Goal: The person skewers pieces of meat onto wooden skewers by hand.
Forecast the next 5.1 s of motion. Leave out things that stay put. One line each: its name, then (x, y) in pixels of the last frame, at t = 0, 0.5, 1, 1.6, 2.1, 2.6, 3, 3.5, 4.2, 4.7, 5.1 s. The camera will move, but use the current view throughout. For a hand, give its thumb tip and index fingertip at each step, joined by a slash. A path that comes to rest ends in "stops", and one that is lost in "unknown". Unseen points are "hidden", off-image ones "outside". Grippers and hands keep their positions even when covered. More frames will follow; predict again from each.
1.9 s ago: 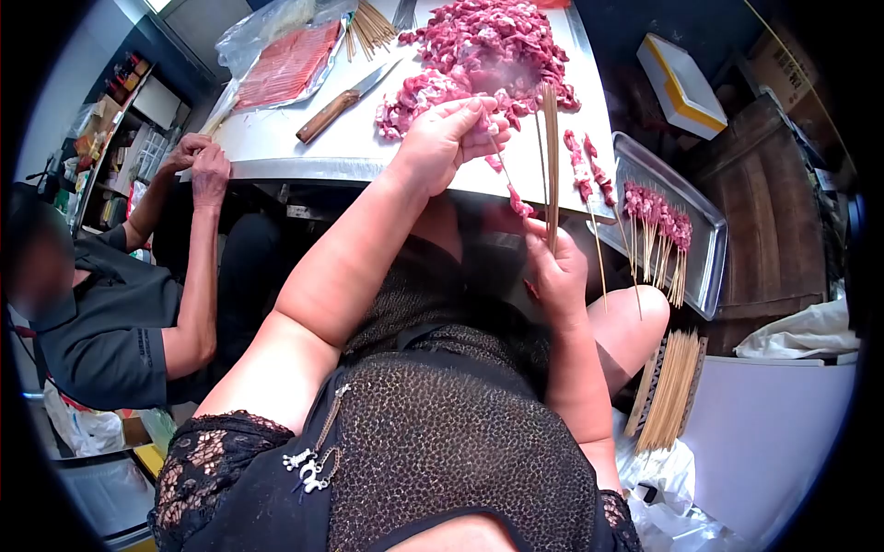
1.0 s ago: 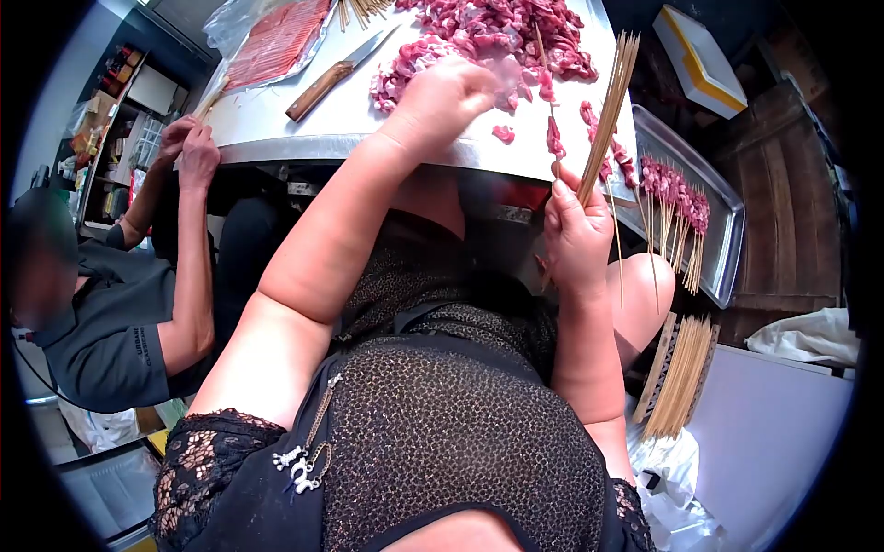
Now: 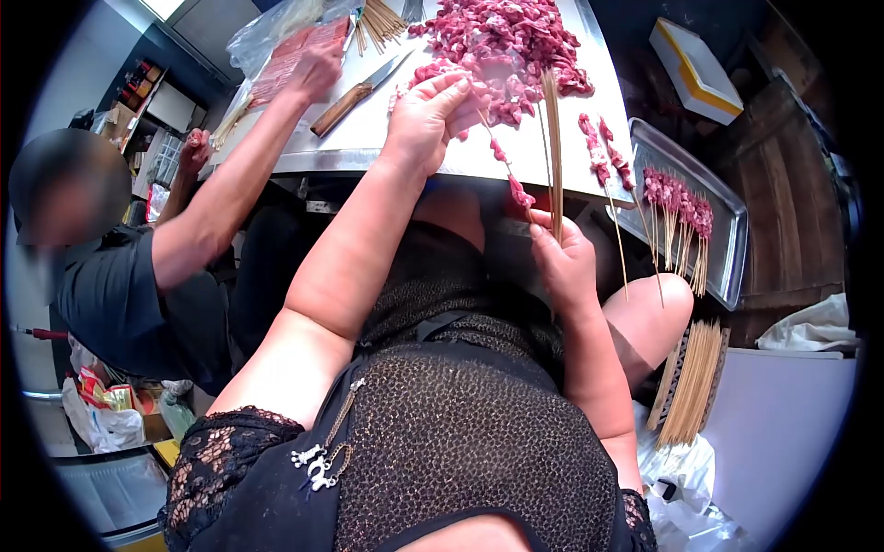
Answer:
wooden skewer with meat: (512, 182) (506, 181) (510, 180) (505, 181) (506, 181) (508, 181) (507, 181) (540, 161) (532, 167) (537, 170) (550, 167)
bundle of bare wooden skewers: (554, 155) (549, 153) (550, 154) (548, 156) (548, 155) (547, 157) (550, 156) (586, 150) (577, 155) (582, 159) (595, 160)
piece of raw meat: (497, 150) (490, 150) (495, 152) (490, 151) (492, 154) (496, 153) (496, 155) (534, 137) (525, 143) (529, 144) (544, 138)
piece of raw meat: (472, 94) (460, 89) (462, 96) (461, 98) (463, 99) (470, 101) (482, 114) (528, 121) (520, 128) (525, 131) (542, 124)
piece of raw meat: hidden hidden hidden hidden hidden hidden hidden hidden (441, 73) (417, 82) (456, 111)
left hand: (460, 82)/(467, 79) (451, 83)/(455, 77) (454, 90)/(455, 83) (456, 99)/(462, 95) (446, 90)/(469, 98) (462, 98)/(475, 99) (468, 110)/(486, 114) (477, 93)/(482, 87) (437, 70)/(446, 68) (422, 88)/(431, 71) (460, 113)/(454, 108)
right hand: (535, 228)/(531, 214) (531, 231)/(524, 217) (538, 230)/(531, 216) (530, 230)/(526, 216) (533, 232)/(528, 217) (532, 231)/(528, 216) (529, 231)/(526, 216) (552, 212)/(546, 199) (545, 217)/(541, 203) (549, 219)/(545, 205) (557, 217)/(554, 201)

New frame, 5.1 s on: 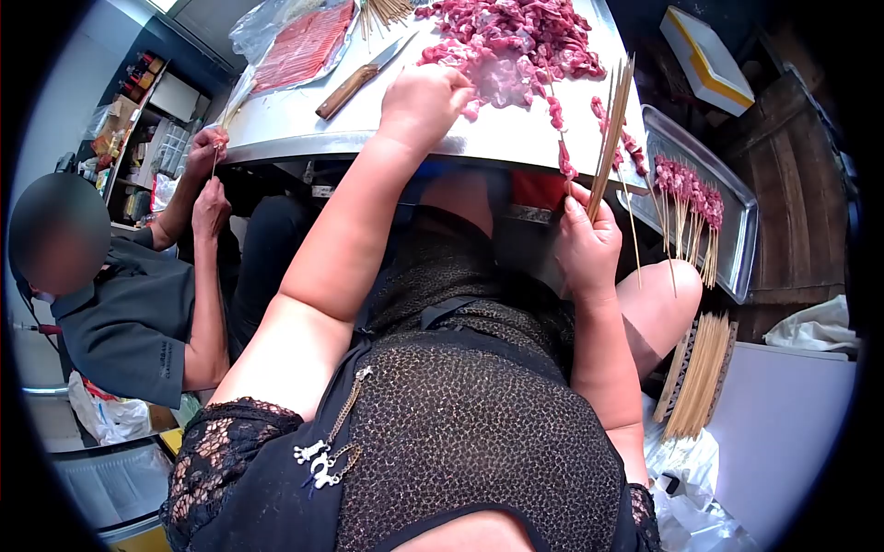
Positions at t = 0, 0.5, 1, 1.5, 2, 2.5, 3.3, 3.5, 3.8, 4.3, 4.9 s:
wooden skewer with meat: (562, 149) (561, 148) (531, 157) (521, 163) (529, 157) (519, 162) stops
bundle of bare wooden skewers: (609, 144) (608, 144) (574, 142) (558, 143) (567, 142) (558, 139) (555, 139) (552, 143) (556, 144) (562, 138) (561, 136)
piece of raw meat: (557, 120) (555, 120) (521, 132) (509, 140) (519, 133) (506, 137) (502, 139) (501, 139) (505, 140) stops
piece of raw meat: (554, 105) (551, 105) (516, 119) (503, 127) (513, 121) (501, 125) stops
piece of raw meat: (466, 91) (478, 84) (472, 64) (477, 61) (461, 62) (446, 59) (471, 70) (475, 79) stops
left hand: (470, 93)/(464, 88) (478, 89)/(479, 88) (469, 66)/(482, 60) (471, 78)/(469, 63) (451, 70)/(457, 60) (429, 58)/(453, 57) (467, 72)/(469, 55) (476, 78)/(477, 62) (484, 87)/(489, 72) (447, 70)/(483, 77) (469, 77)/(487, 78)
right hand: (570, 202)/(567, 184) (569, 202)/(567, 187) (548, 211)/(547, 195) (544, 211)/(539, 199) (548, 209)/(546, 194) (544, 212)/(541, 197) (542, 214)/(538, 200) (539, 215)/(536, 200) (538, 216)/(533, 200) (543, 216)/(537, 200) (546, 215)/(542, 199)

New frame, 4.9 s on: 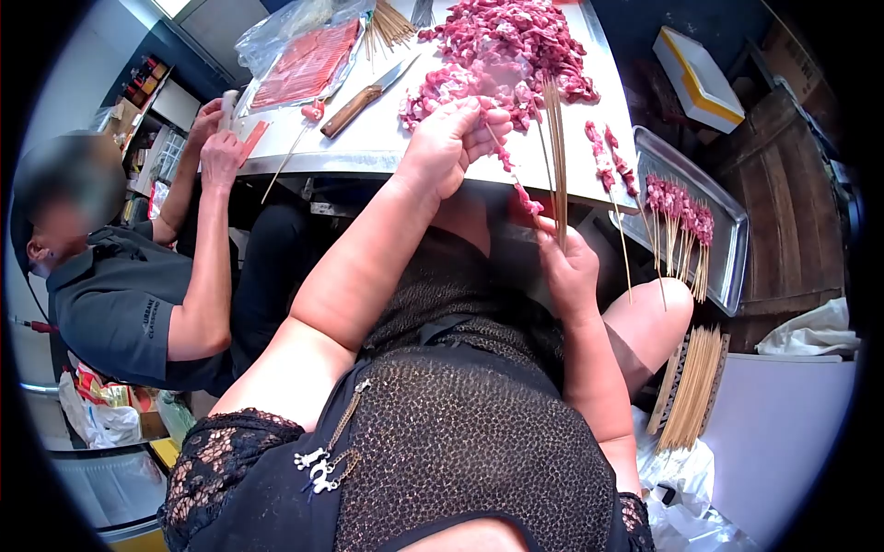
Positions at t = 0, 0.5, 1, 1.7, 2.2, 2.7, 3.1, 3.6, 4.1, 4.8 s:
wooden skewer with meat: (518, 186) (526, 186) (519, 176) (527, 172) (519, 165) (549, 168) (549, 181) (542, 180) (542, 182) (569, 180)
bundle of bare wooden skewers: (557, 160) (566, 162) (561, 158) (571, 148) (562, 170) (596, 171) (592, 176) (589, 186) (606, 184) (628, 181)
piece of raw meat: (483, 106) (514, 137) hidden hidden hidden hidden hidden hidden hidden hidden
left hand: (472, 103)/(488, 104) (506, 121)/(524, 127) (492, 93)/(512, 98) (519, 123)/(528, 127) (464, 92)/(506, 102) (483, 92)/(540, 119) (536, 164)/(552, 176) (514, 133)/(542, 151) (523, 148)/(551, 156) (517, 153)/(531, 152)
right hand: (542, 235)/(538, 220) (542, 230)/(536, 218) (541, 226)/(536, 213) (532, 213)/(530, 200) (525, 224)/(518, 209) (551, 230)/(544, 216) (551, 239)/(546, 226) (547, 246)/(538, 231) unknown

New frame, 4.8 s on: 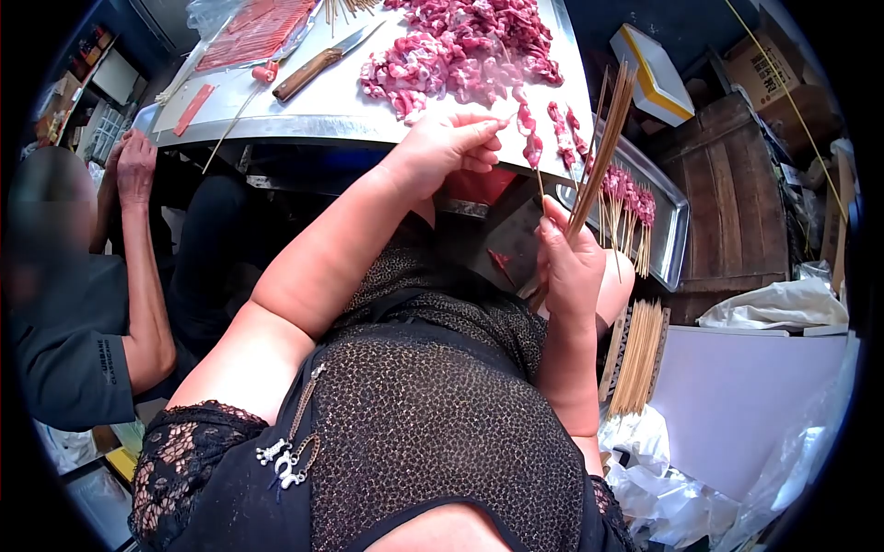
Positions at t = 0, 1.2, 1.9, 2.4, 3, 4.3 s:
wooden skewer with meat: (535, 155) (521, 168) (569, 159) stops
bundle of bare wooden skewers: (599, 160) (596, 173) (613, 201) (539, 137) (527, 142) (534, 148)
piece of raw meat: hidden hidden hidden (455, 92) (468, 79) (488, 99)
left hand: (494, 124)/(504, 124) (484, 107)/(501, 109) (477, 100)/(462, 93) (462, 77)/(463, 88) (458, 70)/(473, 79) (493, 106)/(498, 88)
right hand: (546, 223)/(545, 201) (545, 233)/(540, 216) (589, 216)/(573, 204) (513, 184)/(500, 192) (507, 200)/(503, 186) (513, 202)/(507, 188)

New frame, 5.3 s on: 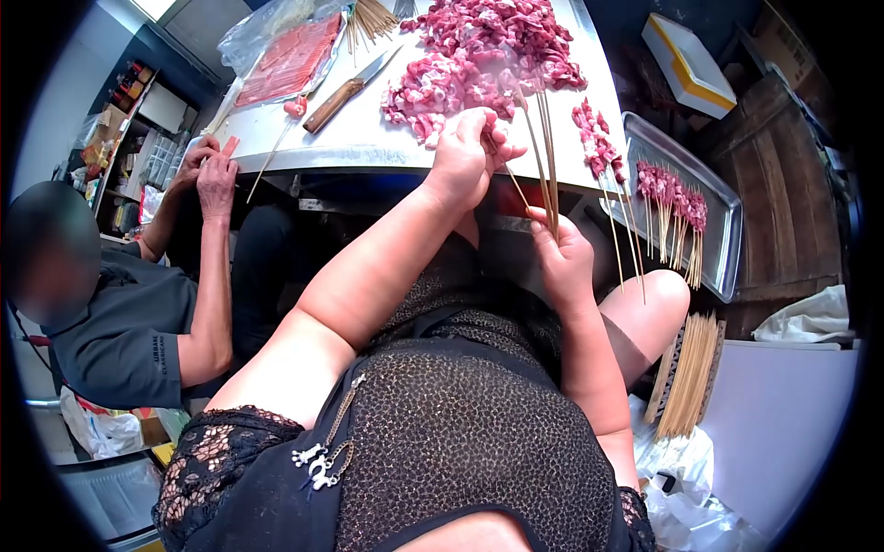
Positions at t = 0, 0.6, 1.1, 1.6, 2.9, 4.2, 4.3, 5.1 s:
bundle of bare wooden skewers: (548, 163) (542, 150) (542, 126) (562, 124) (533, 146) (546, 148) stops
wooden skewer with meat: (511, 174) (496, 166) (495, 154) (520, 131) (495, 165) (506, 165) stops
piece of raw meat: (490, 135) (487, 122) (503, 124) (518, 126) (496, 168) (508, 168) stops
left hand: (481, 113)/(498, 119) (478, 97)/(493, 109) (496, 125)/(509, 133) (436, 140)/(421, 140) (454, 94)/(445, 84) (464, 91)/(480, 92) stops
right hand: (535, 226)/(530, 212) (511, 218)/(503, 204) (509, 191)/(503, 176) (531, 177)/(524, 164) (514, 213)/(509, 199) (526, 214)/(520, 203) stops

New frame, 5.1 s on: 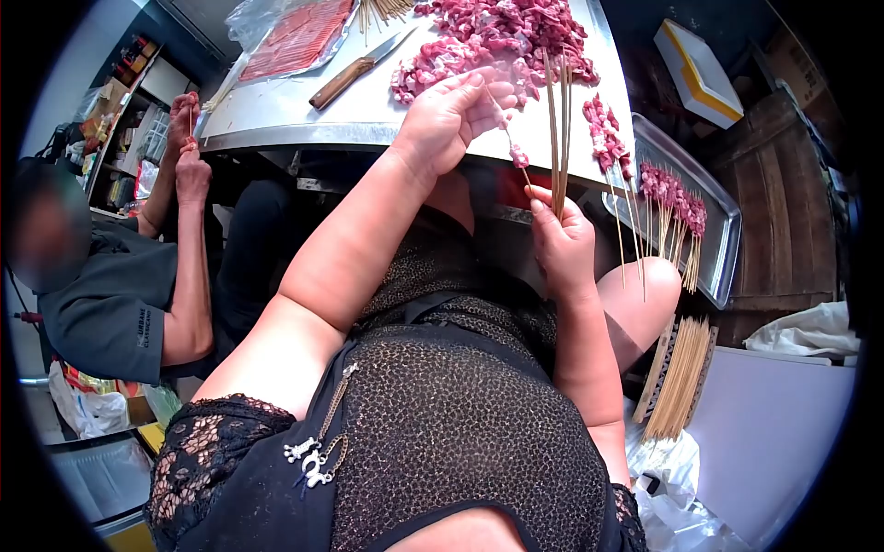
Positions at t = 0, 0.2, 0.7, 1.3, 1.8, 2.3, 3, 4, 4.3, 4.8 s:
bundle of bare wooden skewers: (559, 141) (550, 140) (556, 143) (554, 144) (576, 139) (601, 143) (579, 149) (567, 146) (563, 146) (551, 147)
wooden skewer with meat: (517, 150) (510, 157) (512, 156) (512, 154) (536, 137) (564, 140) (541, 147) (531, 149) (527, 150) (517, 153)
piece of raw meat: (519, 156) (513, 161) (515, 161) (512, 155) (539, 155) (564, 155) (544, 165) (536, 169) (533, 170) (523, 171)
piece of raw meat: (486, 81) (485, 107) (492, 113) (506, 134) (535, 118) (563, 129) (541, 139) (530, 143) (527, 144) (515, 149)
piece of raw meat: hidden hidden hidden hidden hidden hidden (461, 59) (487, 73) stops
left hand: (479, 77)/(496, 76) (473, 69)/(489, 71) (472, 79)/(491, 78) (498, 118)/(514, 118) (539, 117)/(559, 137) (515, 118)/(516, 106) (462, 68)/(463, 75) (484, 75)/(491, 70) (484, 69)/(491, 70) (480, 77)/(499, 76)
right hand: (535, 204)/(528, 191) (532, 207)/(525, 196) (531, 207)/(524, 194) (523, 204)/(516, 192) (543, 184)/(536, 179) (563, 188)/(555, 185) (547, 199)/(538, 197) unknown

